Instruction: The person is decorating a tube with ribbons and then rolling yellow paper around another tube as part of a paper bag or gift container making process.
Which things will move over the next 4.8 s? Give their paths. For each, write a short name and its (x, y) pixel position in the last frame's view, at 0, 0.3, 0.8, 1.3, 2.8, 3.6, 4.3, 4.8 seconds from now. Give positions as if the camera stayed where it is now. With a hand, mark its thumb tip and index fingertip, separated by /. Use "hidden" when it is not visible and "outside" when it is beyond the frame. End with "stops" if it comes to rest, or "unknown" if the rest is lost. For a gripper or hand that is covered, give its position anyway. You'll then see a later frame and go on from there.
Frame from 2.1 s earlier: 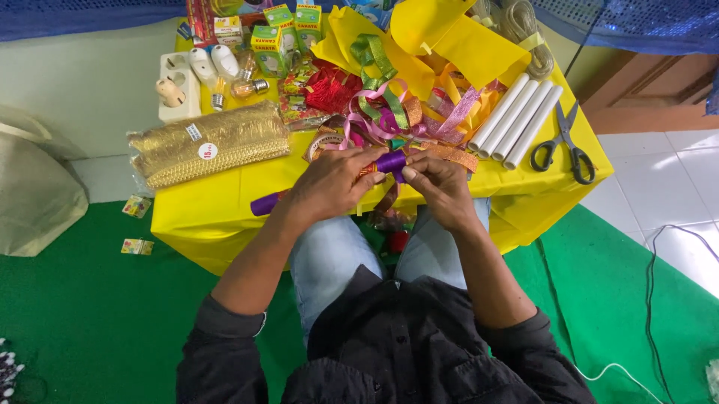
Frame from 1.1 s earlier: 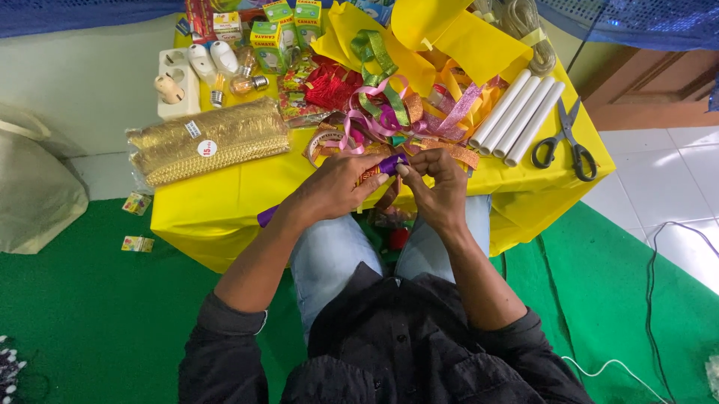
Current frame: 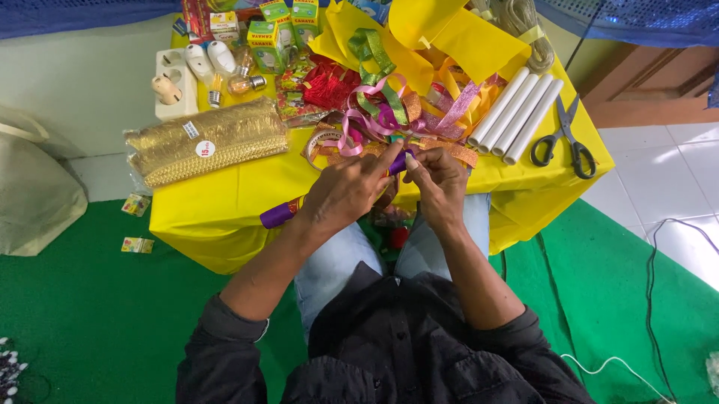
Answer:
red and purple ribbon-decorated tube: (336, 189) (336, 189) (342, 185) (369, 155) (337, 131) (279, 126) (263, 86) (278, 77)
left hand: (387, 179)/(402, 143) (387, 177)/(408, 150) (389, 171)/(410, 131) (390, 115)/(396, 109) (349, 144)/(339, 121) (274, 133)/(272, 128) (255, 89)/(254, 91) (264, 75)/(272, 79)
right hand: (410, 160)/(409, 159) (411, 160)/(411, 160) (411, 157)/(412, 142) (398, 166)/(391, 151) (405, 159)/(395, 146) (416, 151)/(412, 132) (407, 150)/(403, 138) (408, 156)/(407, 146)

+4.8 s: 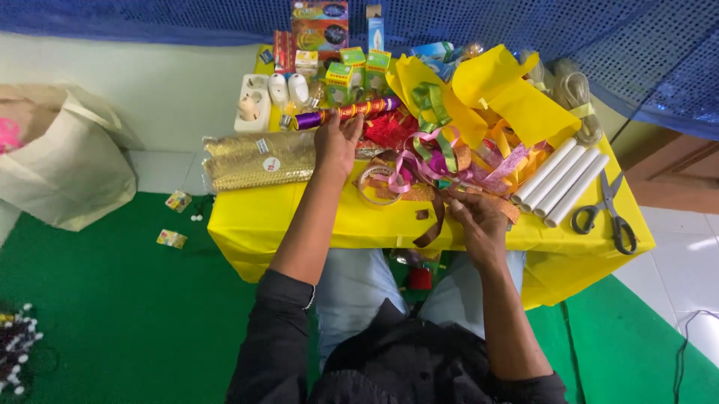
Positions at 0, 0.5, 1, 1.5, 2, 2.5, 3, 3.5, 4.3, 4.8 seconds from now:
white tube: (577, 190) (577, 190) (577, 190) (577, 190) (582, 185) (576, 189) (578, 186) (593, 194) (430, 170) (370, 161)
left hand: (332, 108)/(337, 113) (344, 108)/(346, 109) (351, 104)/(352, 114) (355, 123)/(354, 113) (361, 173)/(361, 162) (363, 177)/(360, 168) (367, 178)/(364, 169) (368, 177)/(365, 170) (430, 179)/(426, 151) (371, 161)/(357, 149)
right hand: (453, 202)/(453, 192) (446, 211)/(446, 200) (462, 209)/(460, 198) (564, 216)/(566, 208) (543, 217)/(549, 207) (546, 218)/(549, 215) (547, 222)/(548, 212) (591, 231)/(597, 221) (462, 238)/(468, 230) (476, 235)/(477, 226)

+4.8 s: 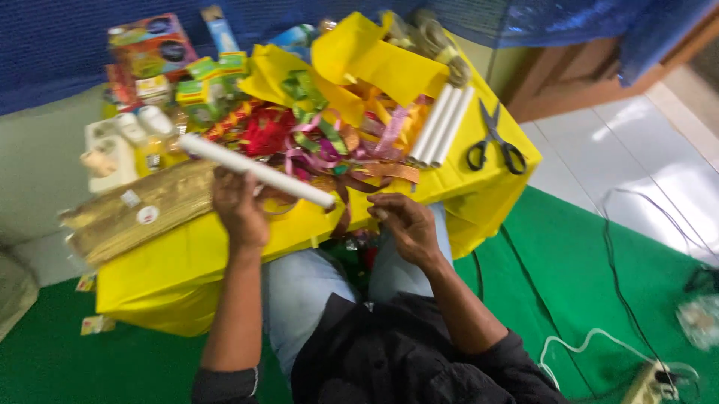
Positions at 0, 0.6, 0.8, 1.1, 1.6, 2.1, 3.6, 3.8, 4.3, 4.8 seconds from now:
white tube: (257, 172) (252, 192) (254, 190) (255, 189) (257, 188) (257, 189) (250, 193) (253, 192) stops
yellow paper sheet: (346, 47) (346, 47) (346, 47) (346, 47) (346, 47) (346, 47) (339, 54) (354, 68) (364, 91) (351, 111)
left hand: (250, 175)/(233, 167) (243, 189)/(232, 182) (244, 187)/(231, 179) (247, 188)/(235, 180) (248, 188)/(236, 179) (249, 188)/(235, 179) (250, 190)/(241, 181) stops
right hand: (377, 209)/(373, 200) (422, 166)/(422, 153) (424, 163)/(429, 148) (419, 168)/(424, 154) (421, 167)/(433, 147) (423, 159)/(434, 144) (358, 51)/(361, 64) (383, 57)/(381, 74) (383, 116)/(399, 96) (355, 137)/(356, 133)

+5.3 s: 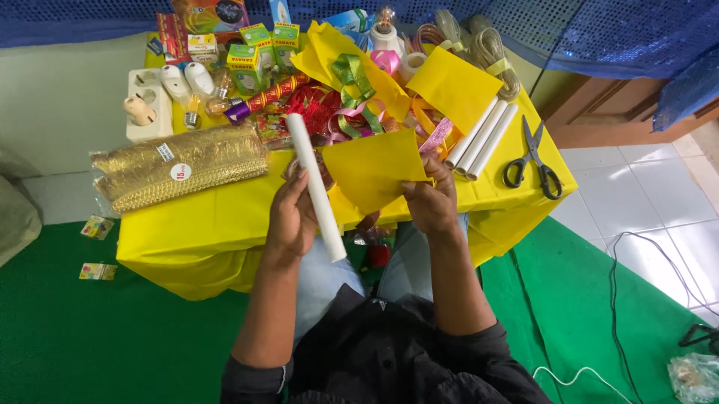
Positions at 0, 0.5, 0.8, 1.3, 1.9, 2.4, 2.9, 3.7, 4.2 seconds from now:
white tube: (316, 187) (303, 171) (312, 186) (318, 175) (319, 151) (326, 154) (331, 157) (335, 169) (349, 172)
yellow paper sheet: (374, 168) (363, 172) (366, 164) (368, 160) (347, 162) (351, 159) (362, 157) (356, 142) (367, 153)
left hand: (302, 174)/(313, 168) (291, 166)/(302, 155) (300, 177)/(311, 170) (306, 168)/(318, 162) (311, 142)/(298, 131) (331, 146)/(289, 125) (315, 150)/(309, 139) (309, 139)/(314, 149) (328, 160)/(321, 152)
right hand: (407, 182)/(407, 168) (408, 190)/(402, 173) (400, 179)/(398, 147) (399, 174)/(401, 142) (382, 180)/(385, 152) (369, 192)/(385, 156) (381, 185)/(394, 156) (403, 177)/(403, 161) (407, 173)/(400, 159)

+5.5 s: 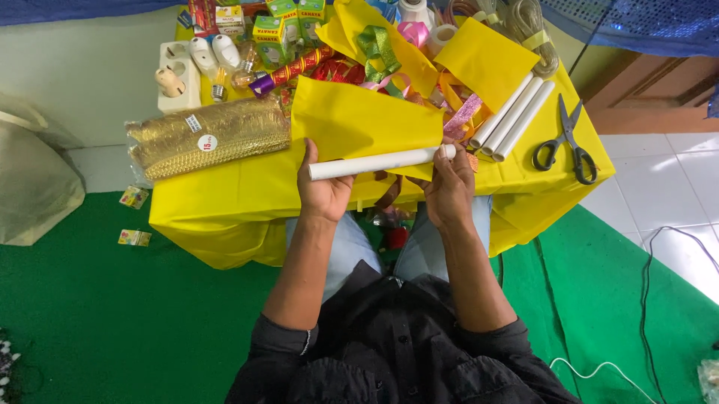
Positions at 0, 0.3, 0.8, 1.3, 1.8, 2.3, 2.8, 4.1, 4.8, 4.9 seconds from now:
white tube: (382, 162) (388, 158) (375, 143) (351, 144) (350, 149) (352, 160) (353, 162) (350, 158) (346, 158) (344, 158)
yellow paper sheet: (365, 126) (360, 133) (360, 122) (346, 120) (349, 135) (351, 147) (350, 146) (351, 140) (344, 134) (342, 141)
left hand: (308, 144)/(327, 138) (306, 146)/(324, 139) (332, 144)/(330, 124) (333, 144)/(319, 131) (330, 146)/(321, 136) (322, 159)/(324, 149) (321, 158)/(327, 154) (325, 153)/(321, 148) (339, 156)/(319, 139) (335, 155)/(317, 140)
right hand: (444, 151)/(439, 136) (455, 152)/(449, 144) (438, 153)/(442, 145) (427, 164)/(426, 140) (421, 168)/(422, 144) (423, 161)/(421, 148) (416, 177)/(420, 148) (417, 164)/(418, 153) (409, 172)/(420, 147) (408, 172)/(425, 146)

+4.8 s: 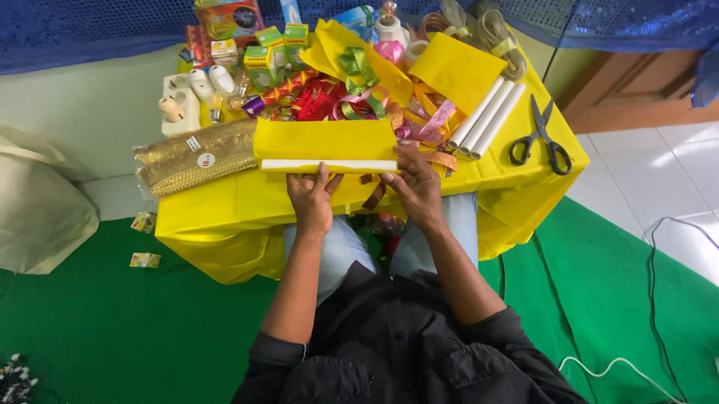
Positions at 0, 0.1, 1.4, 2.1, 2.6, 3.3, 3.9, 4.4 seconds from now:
right hand: (388, 173)/(397, 150) (386, 173)/(400, 149) (384, 176)/(387, 172) (394, 167)/(392, 168) stops

